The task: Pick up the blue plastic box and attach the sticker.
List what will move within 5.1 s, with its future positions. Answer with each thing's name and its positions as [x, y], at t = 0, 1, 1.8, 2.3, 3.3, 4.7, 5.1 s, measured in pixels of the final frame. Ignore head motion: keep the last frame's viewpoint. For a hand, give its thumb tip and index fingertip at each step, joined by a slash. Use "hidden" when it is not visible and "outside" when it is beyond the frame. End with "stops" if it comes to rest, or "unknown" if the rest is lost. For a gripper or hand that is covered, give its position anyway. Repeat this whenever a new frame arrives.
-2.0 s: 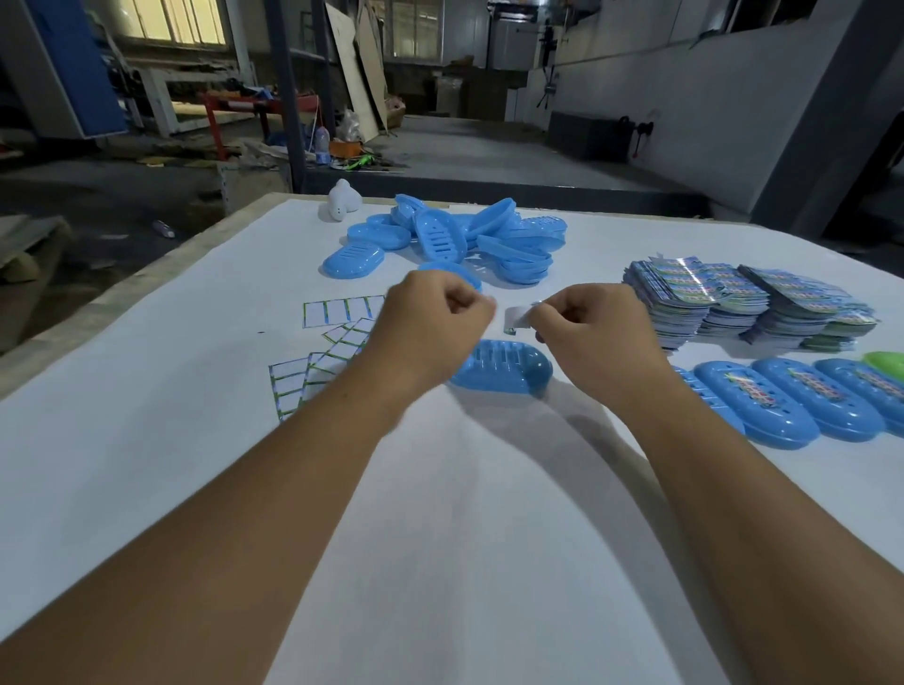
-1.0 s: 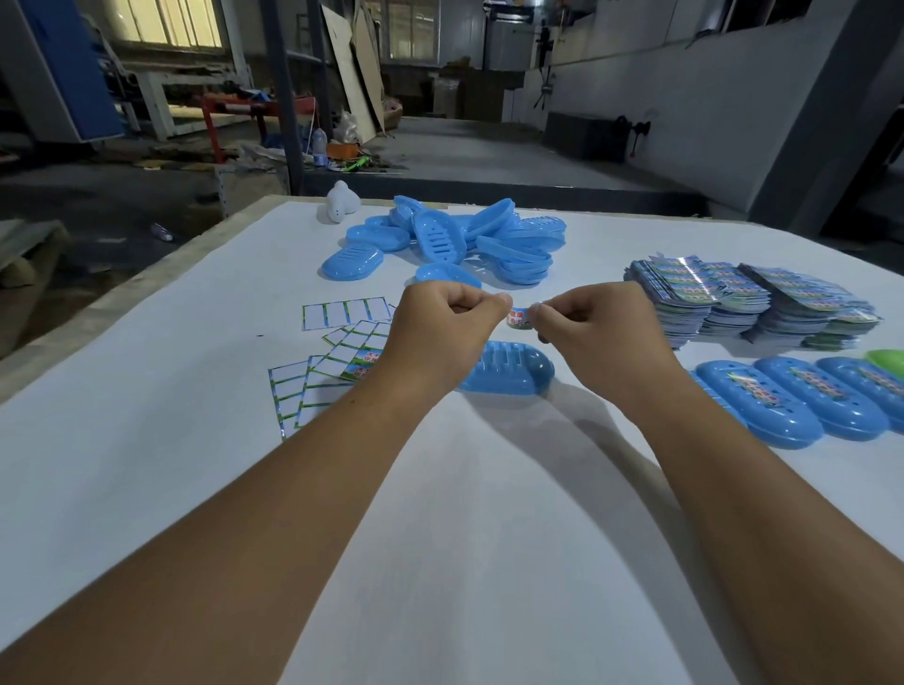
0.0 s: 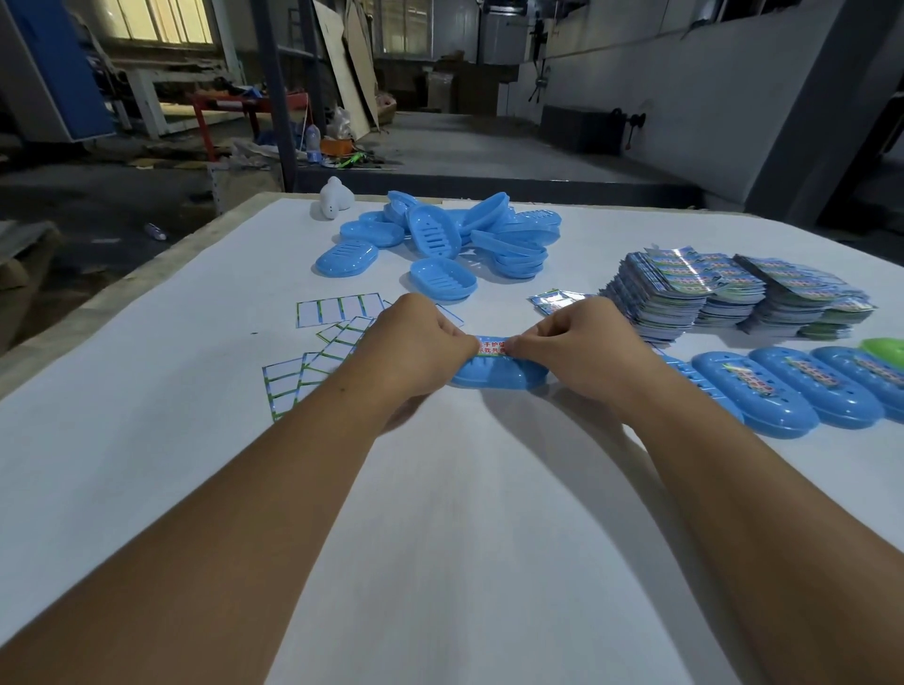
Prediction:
blue plastic soap box: [497, 363] [489, 361] [620, 415] [671, 404] hidden hidden hidden
blue plastic soap box: [442, 278] [442, 278] [442, 278] [442, 278] [488, 269] [505, 355] [507, 360]
small colorful sticker: hidden hidden hidden hidden hidden [376, 374] [452, 343]
white sticker sheet with green lines: hidden hidden hidden hidden hidden [384, 334] [449, 299]
left hand: [470, 343]/[459, 363] [460, 294]/[442, 317] [467, 308]/[449, 319] [463, 309]/[447, 320] [461, 255]/[461, 268] [393, 343]/[360, 315] [462, 294]/[454, 291]
right hand: [506, 342]/[525, 362] [485, 336]/[499, 310] [540, 386]/[604, 382] [595, 379]/[612, 334] [512, 327]/[535, 256] [495, 383]/[516, 309] [492, 313]/[503, 280]

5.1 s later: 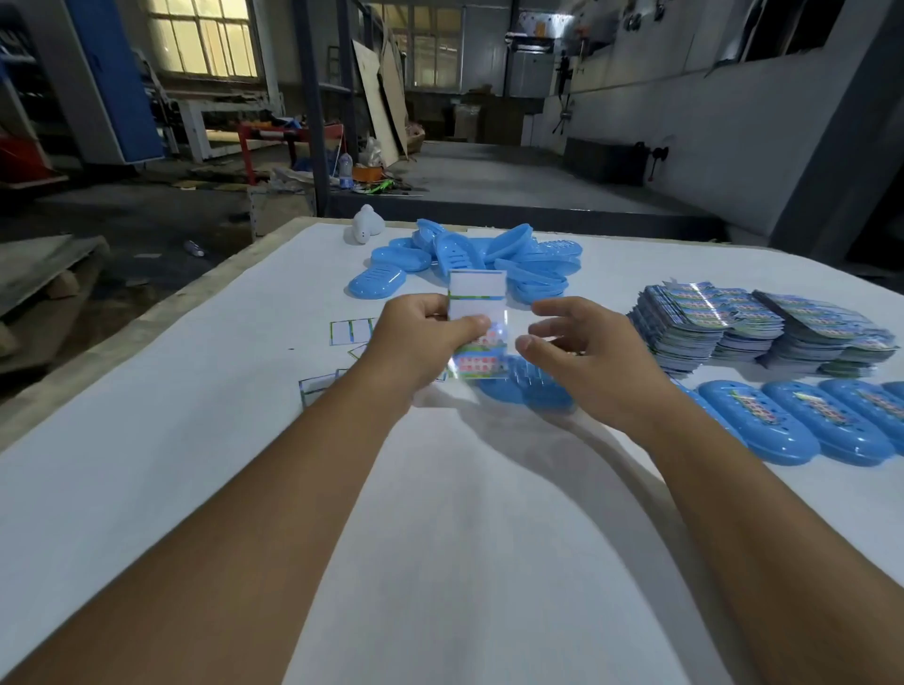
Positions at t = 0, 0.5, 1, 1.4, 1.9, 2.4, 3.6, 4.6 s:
small colorful sticker: [480, 340] [521, 338] [523, 343] [520, 351] [521, 351] [522, 351] [526, 351] [540, 347]
small colorful sticker: [479, 366] [523, 365] [527, 370] [525, 378] [526, 378] hidden hidden hidden
white sticker sheet with green lines: [477, 325] [520, 329] [523, 332] [519, 332] [518, 332] [513, 327] [529, 329] [440, 345]
left hand: [488, 320]/[481, 317] [493, 332]/[491, 307] [498, 343]/[495, 309] [508, 346]/[507, 317] [517, 344]/[511, 327] [515, 347]/[520, 328] [524, 344]/[517, 328] [405, 324]/[403, 326]
right hand: [516, 339]/[527, 308] [539, 328]/[539, 312] [538, 333]/[548, 314] [519, 346]/[523, 361] [529, 347]/[518, 362] [528, 351]/[528, 374] [541, 345]/[530, 370] [564, 343]/[555, 371]

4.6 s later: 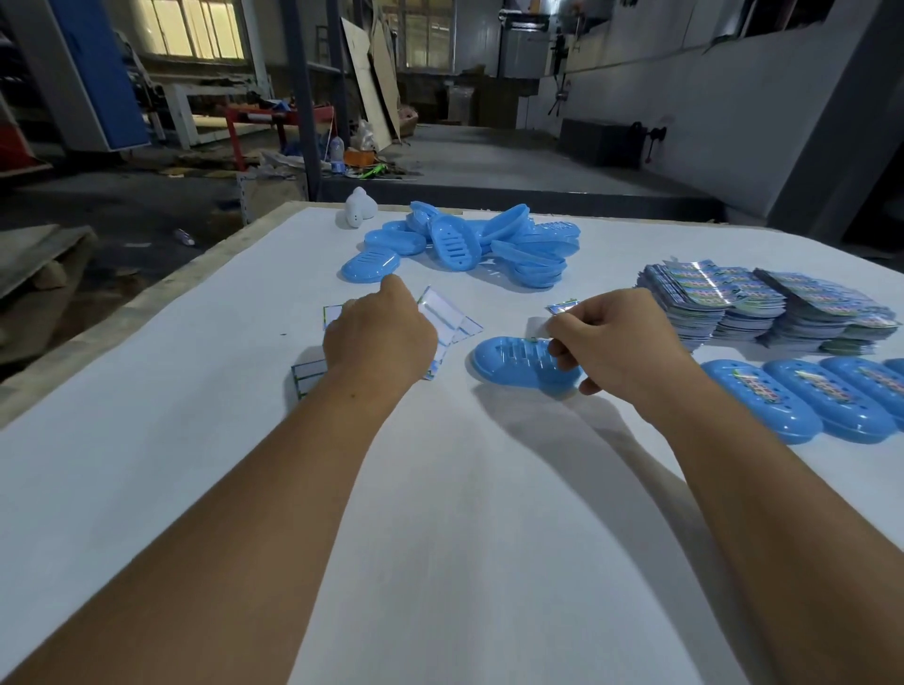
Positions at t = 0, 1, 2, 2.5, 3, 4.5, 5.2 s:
blue plastic soap box: [525, 363] [525, 363] [525, 363] [525, 363] [536, 367] [689, 413] [699, 400]
small colorful sticker: [538, 328] [525, 310] [527, 349] [531, 351] hidden hidden hidden
small colorful sticker: hidden hidden hidden [390, 361] [390, 361] hidden [430, 355]
white sticker sheet with green lines: [435, 328] hidden [399, 343] [399, 343] [399, 343] hidden [434, 326]
left hand: [399, 306]/[397, 309] [525, 306]/[512, 325] [515, 339]/[500, 359] [516, 344]/[499, 362] [525, 332]/[488, 330] [421, 321]/[395, 313] [443, 307]/[420, 289]
right hand: [562, 324]/[554, 352] [529, 307]/[535, 342] [542, 341]/[566, 369] [538, 344]/[564, 369] [530, 340]/[591, 356] [635, 371]/[608, 335] [550, 344]/[539, 323]

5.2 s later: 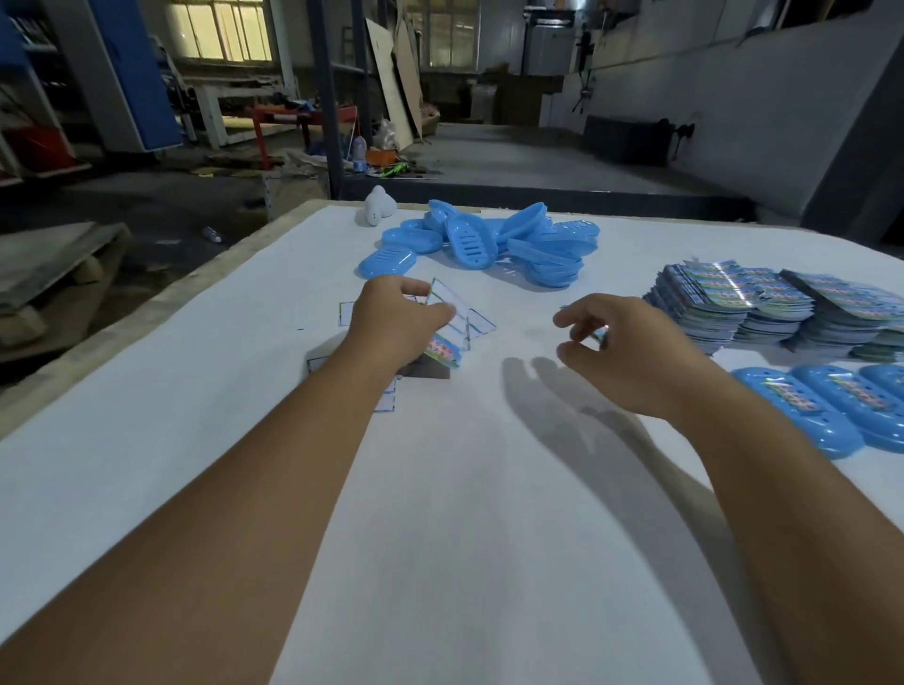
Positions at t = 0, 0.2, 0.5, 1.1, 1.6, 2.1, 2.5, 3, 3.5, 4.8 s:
blue plastic soap box: [544, 254] [544, 254] [544, 254] [534, 248] [513, 234] [551, 352] [552, 371] [542, 368] stops
small colorful sticker: [442, 352] [478, 353] [473, 365] [473, 369] [473, 369] [473, 369] [473, 369] [473, 369] hidden [524, 315]
white sticker sheet with green lines: [446, 323] [484, 313] [472, 331] [471, 348] [471, 348] [471, 348] [471, 348] [468, 345] [471, 339] [522, 278]
left hand: [457, 305]/[434, 286] [488, 295]/[474, 299] [476, 313]/[454, 287] [466, 322]/[459, 314] [470, 300]/[459, 257] [544, 383]/[541, 320] [541, 335]/[507, 322] [488, 352]/[454, 313] [485, 350]/[467, 310] [501, 312]/[484, 267]
right hand: [563, 344]/[553, 322] [525, 337]/[527, 326] [532, 343]/[529, 341] [547, 260]/[554, 242] [547, 213]/[537, 226] [575, 309]/[578, 336] [540, 340]/[548, 352] [541, 336]/[548, 342] [538, 337]/[541, 347] [548, 294]/[541, 284]

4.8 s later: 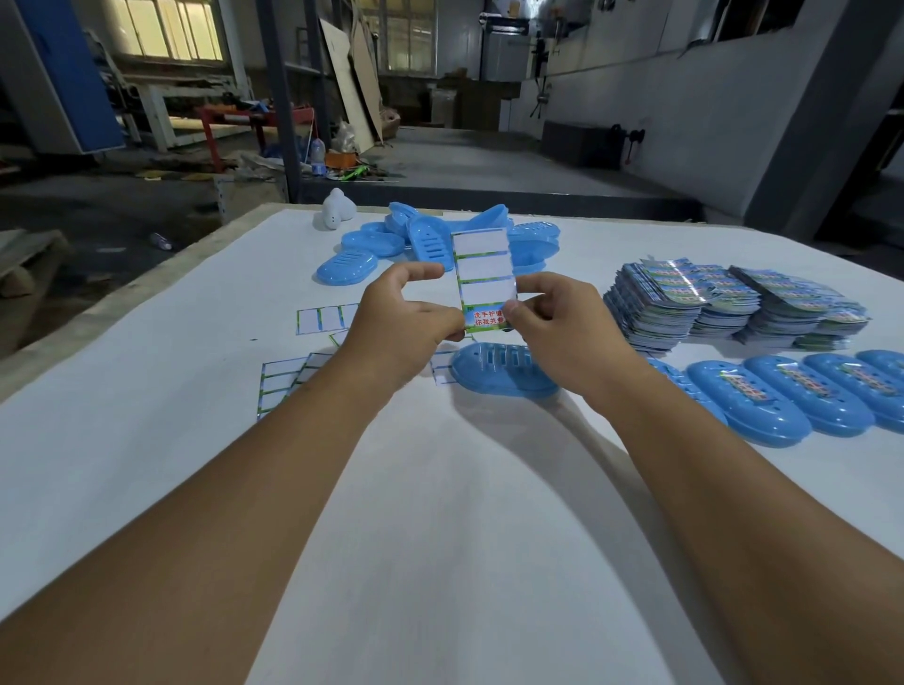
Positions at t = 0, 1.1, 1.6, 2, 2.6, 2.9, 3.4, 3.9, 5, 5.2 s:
white sticker sheet with green lines: [484, 280] [471, 280] [485, 284] [484, 282] [486, 280] [486, 280] [483, 279] [479, 274] [480, 280] [458, 285]
left hand: [464, 315]/[445, 269] [477, 319]/[467, 286] [477, 324]/[474, 294] [475, 327]/[478, 299] [473, 325]/[479, 300] [477, 323]/[481, 298] [481, 328]/[483, 303] [477, 317]/[473, 296] [451, 310]/[449, 293] [422, 311]/[426, 298]
right hand: [511, 296]/[504, 285] [488, 322]/[494, 344] [493, 321]/[500, 348] [491, 324]/[499, 350] [492, 324]/[505, 347] [493, 322]/[497, 349] [492, 320]/[507, 345] [493, 314]/[493, 338] [508, 312]/[502, 338] [521, 316]/[518, 342]

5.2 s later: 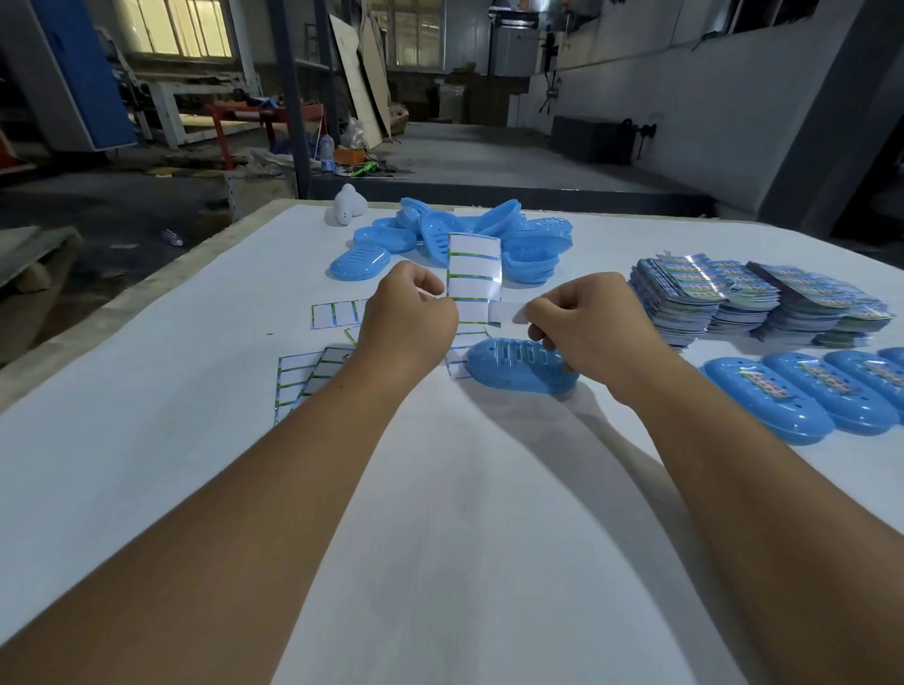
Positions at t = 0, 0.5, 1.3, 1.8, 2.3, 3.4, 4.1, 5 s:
blue plastic soap box: [521, 364] [521, 364] [521, 364] [521, 364] [521, 364] [521, 364] [581, 392] [695, 414]
small colorful sticker: [508, 314] [513, 316] [503, 299] [514, 306] [521, 348] [521, 352] hidden hidden
white sticker sheet with green lines: [473, 280] [417, 332] hidden hidden hidden hidden hidden hidden
empty white backing sheet: [463, 353] [463, 353] [463, 353] [463, 353] hidden hidden [528, 351] [589, 374]
left hand: [437, 306]/[441, 293] [403, 327]/[391, 324] [498, 288]/[496, 305] [497, 291]/[488, 313] [513, 344]/[500, 357] [516, 336]/[486, 328] [488, 309]/[477, 318] [493, 323]/[490, 331]
right hand: [536, 311]/[533, 337] [537, 307]/[530, 334] [498, 293]/[504, 328] [528, 304]/[534, 331] [536, 343]/[565, 366] [517, 343]/[597, 348] [534, 382]/[551, 355] [627, 392]/[619, 370]

